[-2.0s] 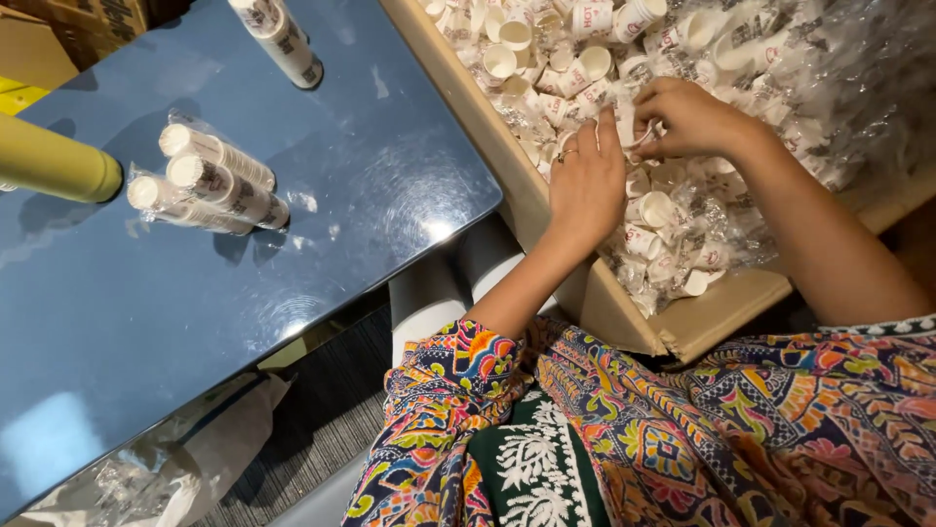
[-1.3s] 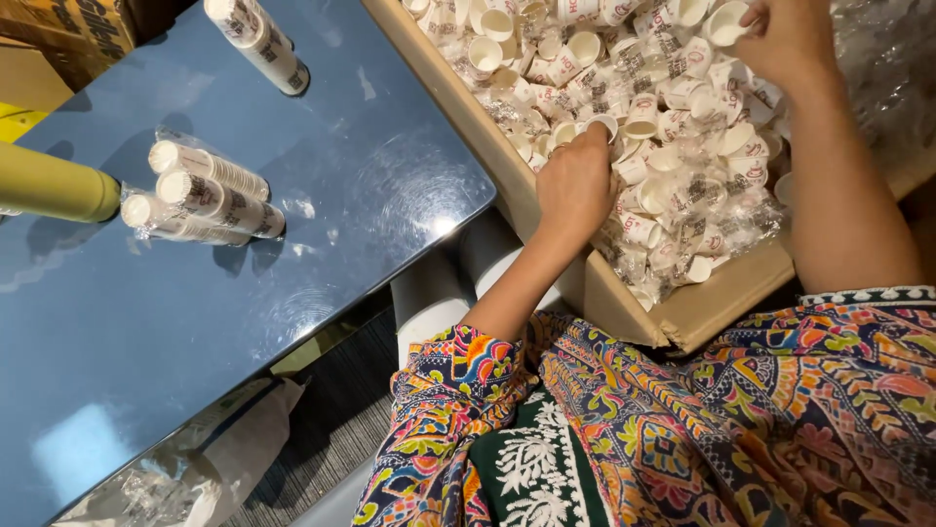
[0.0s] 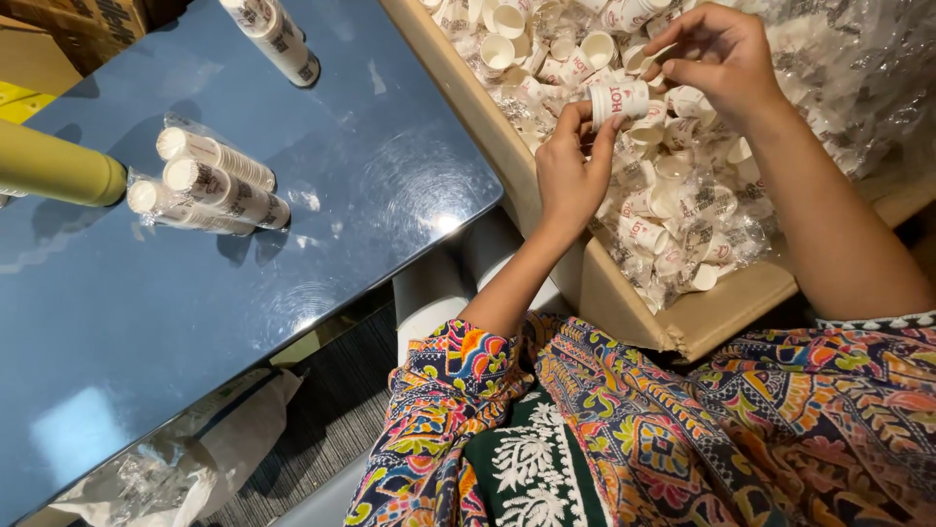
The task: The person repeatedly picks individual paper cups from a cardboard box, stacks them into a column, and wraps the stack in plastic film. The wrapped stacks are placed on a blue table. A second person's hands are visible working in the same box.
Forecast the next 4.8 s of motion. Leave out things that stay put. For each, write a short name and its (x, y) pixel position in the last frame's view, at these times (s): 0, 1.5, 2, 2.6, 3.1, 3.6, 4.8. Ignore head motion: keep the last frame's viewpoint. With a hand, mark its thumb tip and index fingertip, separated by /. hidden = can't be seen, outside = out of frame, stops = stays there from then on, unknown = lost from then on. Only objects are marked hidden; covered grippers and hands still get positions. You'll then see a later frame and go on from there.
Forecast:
stack of white paper cups: (617, 102) (624, 102) (623, 100) (620, 100) (627, 101) (624, 90) (637, 103)
white paper cup: hidden hidden hidden hidden (645, 21) (650, 18) (644, 45)
left hand: (616, 120)/(601, 112) (641, 118)/(604, 91) (631, 122)/(609, 83) (638, 110)/(593, 94) (633, 112)/(593, 93) (642, 103)/(617, 82) (648, 115)/(629, 94)
right hand: (666, 69)/(668, 45) (665, 47)/(660, 37) (637, 117)/(641, 93) (653, 83)/(658, 37) (654, 100)/(632, 24) (687, 54)/(658, 11) (674, 29)/(687, 22)

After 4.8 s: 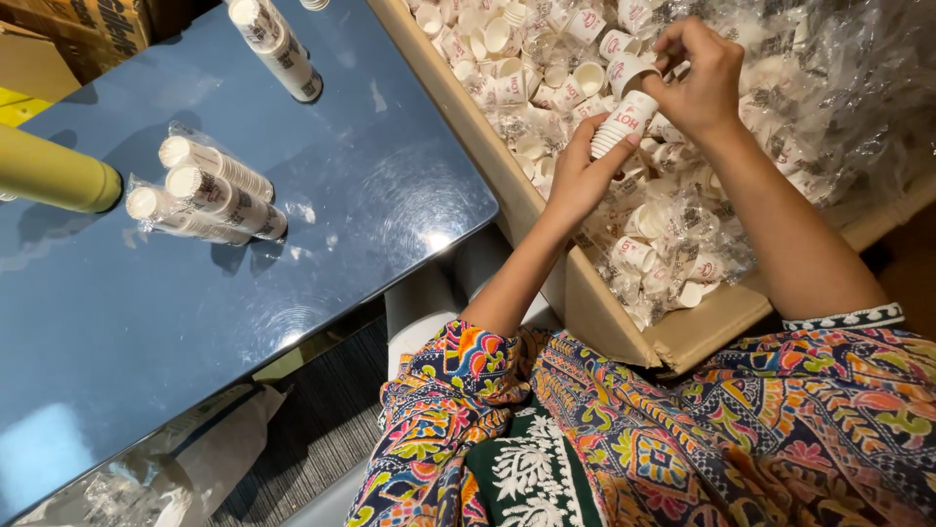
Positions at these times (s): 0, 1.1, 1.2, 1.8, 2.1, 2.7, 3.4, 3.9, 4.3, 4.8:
stack of white paper cups: (623, 126) (627, 117) (626, 116) (627, 122) (625, 124) (625, 138) (631, 144) (636, 151) (631, 144) (626, 133)
white paper cup: hidden (707, 87) (707, 86) (680, 91) (661, 95) hidden hidden hidden hidden hidden
white paper cup: hidden hidden hidden hidden hidden hidden (668, 92) (668, 85) (669, 67) hidden
white paper cup: hidden hidden hidden hidden hidden hidden hidden hidden (700, 103) (689, 132)
left hand: (634, 138)/(616, 118) (637, 132)/(628, 116) (637, 131)/(625, 116) (638, 134)/(626, 119) (636, 130)/(620, 121) (645, 140)/(639, 130) (642, 128)/(642, 136) (647, 136)/(644, 138) (646, 135)/(636, 139) (635, 130)/(612, 112)
right hand: (657, 59)/(668, 54) (661, 133)/(667, 104) (661, 125)/(669, 97) (677, 133)/(662, 103) (672, 118)/(643, 59) (653, 78)/(640, 30) (681, 109)/(691, 68) (664, 106)/(681, 72) (691, 67)/(672, 33) (659, 118)/(649, 102)

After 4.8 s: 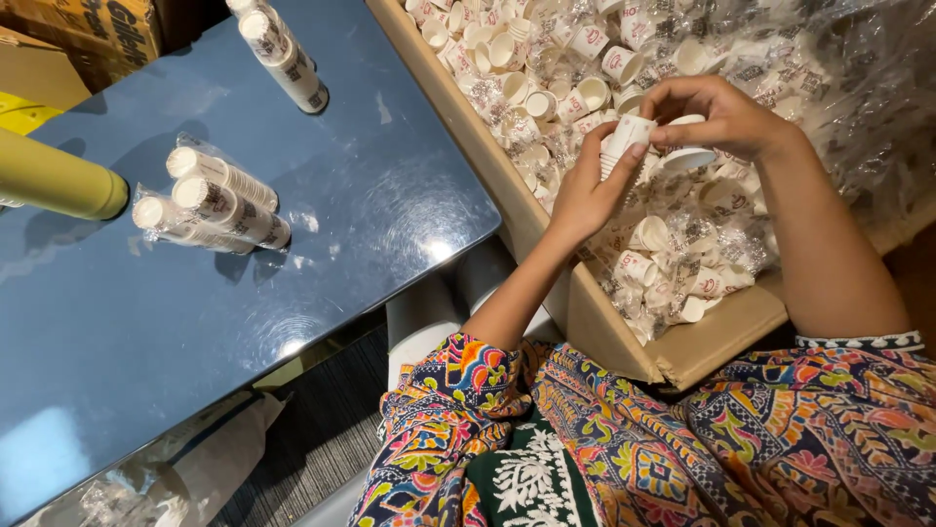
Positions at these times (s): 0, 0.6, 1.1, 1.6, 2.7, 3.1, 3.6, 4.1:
white paper cup: (687, 149) (650, 121) hidden hidden hidden hidden hidden hidden
white paper cup: hidden hidden hidden (620, 102) (665, 64) (644, 61) (629, 97) (640, 104)
left hand: (635, 146)/(612, 129) (643, 152)/(624, 140) (638, 147)/(625, 137) (643, 150)/(630, 143) (639, 148)/(627, 151) (639, 150)/(628, 153) (640, 152)/(631, 152) (633, 145)/(622, 152)
right hand: (658, 135)/(649, 120) (659, 109)/(658, 92) (632, 159)/(641, 156) (633, 134)/(638, 115) (642, 104)/(654, 84) (636, 97)/(646, 79) (654, 86)/(675, 102) (674, 100)/(675, 112)

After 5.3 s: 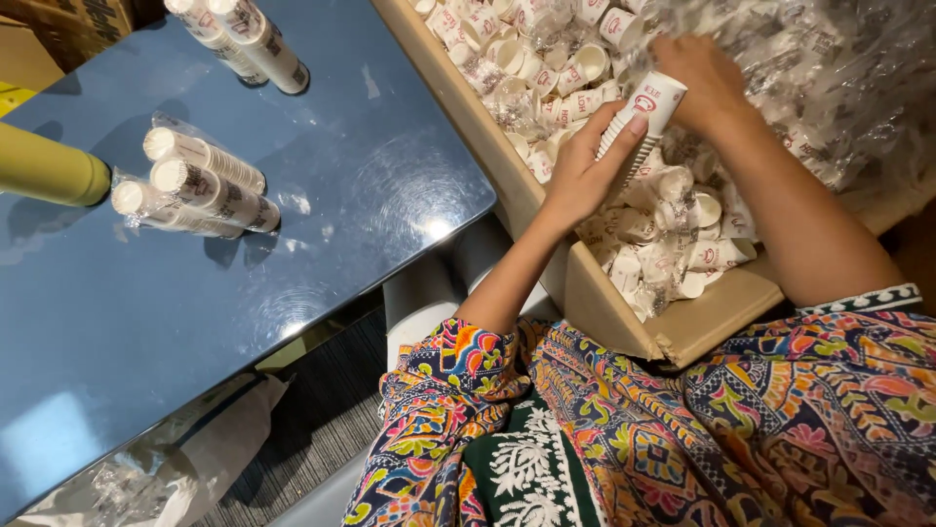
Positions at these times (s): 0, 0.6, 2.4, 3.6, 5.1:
stack of white paper cups: (639, 123) (646, 134) (663, 137) (666, 127) (672, 131)
left hand: (639, 125)/(641, 111) (639, 132)/(642, 117) (671, 141)/(656, 139) (679, 135)/(658, 130) (672, 143)/(651, 113)
right hand: (642, 102)/(653, 58) (600, 191)/(601, 179) (643, 142)/(633, 132) (717, 55)/(721, 26) (677, 171)/(669, 154)

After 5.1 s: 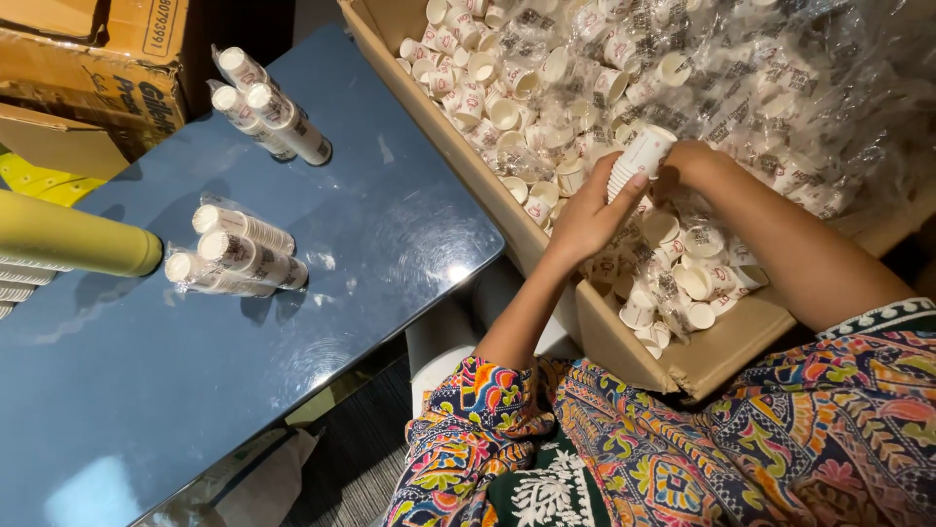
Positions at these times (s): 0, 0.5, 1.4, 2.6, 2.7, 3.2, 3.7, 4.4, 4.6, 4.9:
stack of white paper cups: (639, 165) (639, 169) (635, 164) (621, 153) (621, 153) (611, 146) (591, 147) (604, 147) stops
white paper cup: hidden hidden hidden (643, 91) (638, 93) (622, 103) hidden hidden hidden hidden
left hand: (638, 177)/(620, 151) (640, 179)/(619, 155) (633, 173)/(621, 159) (614, 162)/(605, 143) (616, 161)/(606, 144) (604, 156)/(595, 134) (582, 150)/(573, 124) (592, 152)/(587, 124) stops
right hand: (660, 200)/(652, 185) (643, 218)/(648, 209) (668, 145)/(642, 129) (650, 90)/(666, 99) (665, 96)/(669, 101) (688, 61)/(673, 79) (612, 150)/(620, 127) (594, 170)/(597, 154) (593, 182)/(600, 165) (600, 185)/(602, 145)

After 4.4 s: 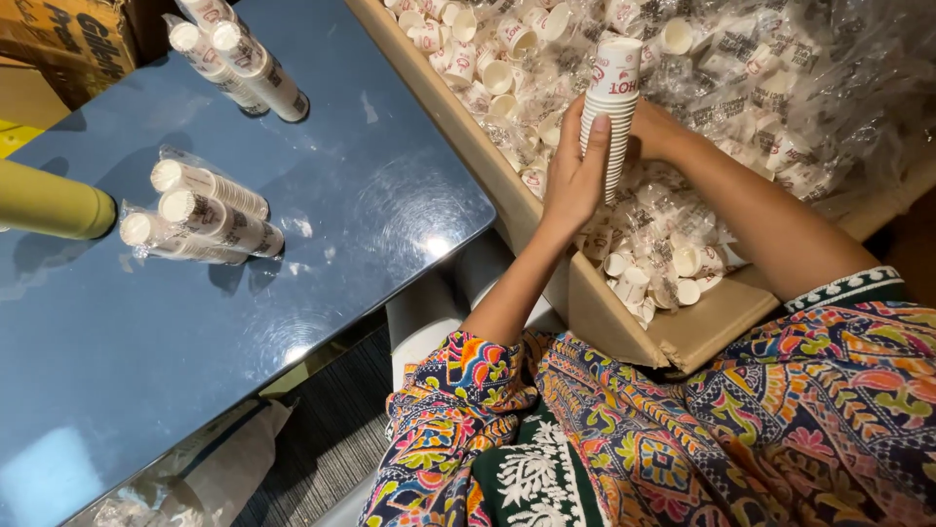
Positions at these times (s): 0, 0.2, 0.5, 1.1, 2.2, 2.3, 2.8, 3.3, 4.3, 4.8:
stack of white paper cups: (610, 114) (608, 115) (607, 117) (616, 124) (615, 128) (617, 127) (623, 130) (613, 113) (564, 94) (391, 159)
white paper cup: hidden hidden hidden (671, 46) (659, 104) (662, 96) (641, 61) (627, 63) hidden hidden
white paper cup: hidden hidden hidden (709, 30) (667, 58) (672, 47) (680, 66) (705, 33) (568, 58) hidden
left hand: (597, 119)/(592, 89) (596, 119)/(589, 93) (595, 119)/(590, 92) (605, 128)/(597, 107) (610, 133)/(600, 113) (609, 133)/(601, 117) (616, 136)/(606, 119) (602, 128)/(592, 102) (578, 132)/(547, 92) (418, 181)/(374, 159)
right hand: (592, 141)/(595, 124) (590, 153)/(598, 136) (596, 158)/(601, 115) (691, 41)/(675, 39) (674, 59)/(638, 22) (675, 53)/(649, 32) (651, 61)/(653, 41) (652, 43)/outside (643, 60)/(640, 44) (663, 97)/(692, 47)

